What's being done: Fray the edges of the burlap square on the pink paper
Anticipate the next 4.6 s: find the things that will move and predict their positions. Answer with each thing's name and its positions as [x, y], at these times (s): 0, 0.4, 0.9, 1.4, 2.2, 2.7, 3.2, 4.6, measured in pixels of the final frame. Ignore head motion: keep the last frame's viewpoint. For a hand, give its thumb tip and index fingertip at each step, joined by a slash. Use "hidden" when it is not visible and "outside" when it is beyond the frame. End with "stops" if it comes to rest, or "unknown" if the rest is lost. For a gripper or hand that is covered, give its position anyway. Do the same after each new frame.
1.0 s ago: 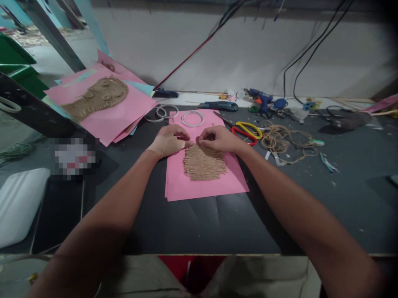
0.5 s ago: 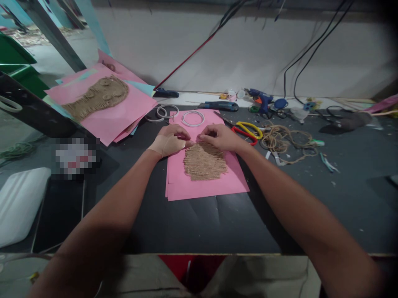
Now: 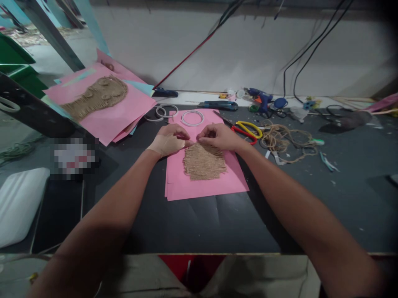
right hand: [198, 142]/[200, 140] [201, 142]/[200, 141] stops

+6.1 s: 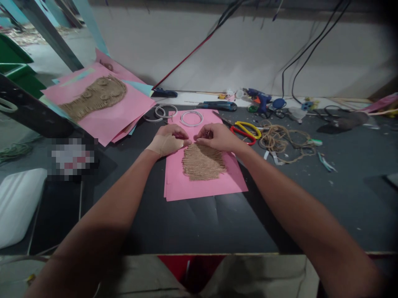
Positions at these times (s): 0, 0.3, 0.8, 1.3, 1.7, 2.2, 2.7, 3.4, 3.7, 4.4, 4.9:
left hand: [190, 143]/[188, 140] [190, 141]/[188, 141] [188, 137]/[186, 137] [177, 125]/[176, 125] [183, 127]/[180, 127] [185, 132]/[184, 132] [187, 138]/[187, 138] [190, 142]/[188, 139] stops
right hand: [198, 141]/[197, 140] [202, 143]/[192, 146] [201, 143]/[192, 146] [190, 142]/[186, 143] [178, 151]/[174, 149] [199, 139]/[204, 140] [199, 141]/[200, 141] [202, 142]/[201, 142] [198, 139]/[201, 141] [201, 136]/[204, 138] [207, 142]/[205, 142]

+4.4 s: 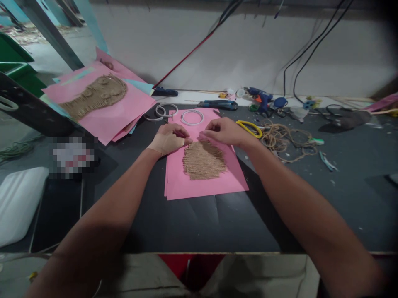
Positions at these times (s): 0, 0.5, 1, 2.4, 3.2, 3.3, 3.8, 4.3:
left hand: [191, 142]/[189, 139] [190, 142]/[189, 139] [190, 142]/[189, 138] [190, 142]/[189, 139] [190, 138]/[188, 137] [188, 135]/[187, 136] [185, 132]/[184, 133] [185, 132]/[184, 133]
right hand: [202, 135]/[205, 137] [207, 141]/[206, 141] [205, 138]/[208, 141] [202, 140]/[207, 137] [199, 136]/[199, 138] [200, 137]/[194, 140] [198, 140]/[187, 145] [196, 143]/[186, 146]

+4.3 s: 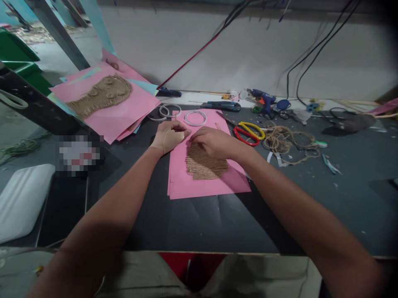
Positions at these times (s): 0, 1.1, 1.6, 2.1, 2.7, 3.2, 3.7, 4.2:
left hand: [188, 132]/[187, 133] [190, 136]/[189, 136] [189, 137]/[189, 136] [190, 137]/[189, 137] [191, 136]/[189, 137] [190, 137]/[189, 137] [191, 139]/[190, 137] [194, 141]/[191, 138]

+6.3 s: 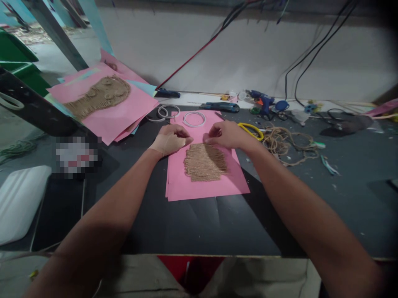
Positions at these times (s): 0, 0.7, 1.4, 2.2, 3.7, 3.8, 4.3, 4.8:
short jute twine strand: hidden hidden [181, 129] [189, 135] [195, 142] stops
left hand: [190, 140]/[189, 139] [183, 129]/[181, 130] [178, 132]/[179, 132] [185, 134]/[185, 136] [190, 138]/[188, 140] [190, 139]/[188, 140] stops
right hand: [207, 141]/[210, 138] [206, 137]/[210, 138] [203, 137]/[206, 138] [195, 140]/[194, 141] [202, 140]/[202, 141] stops

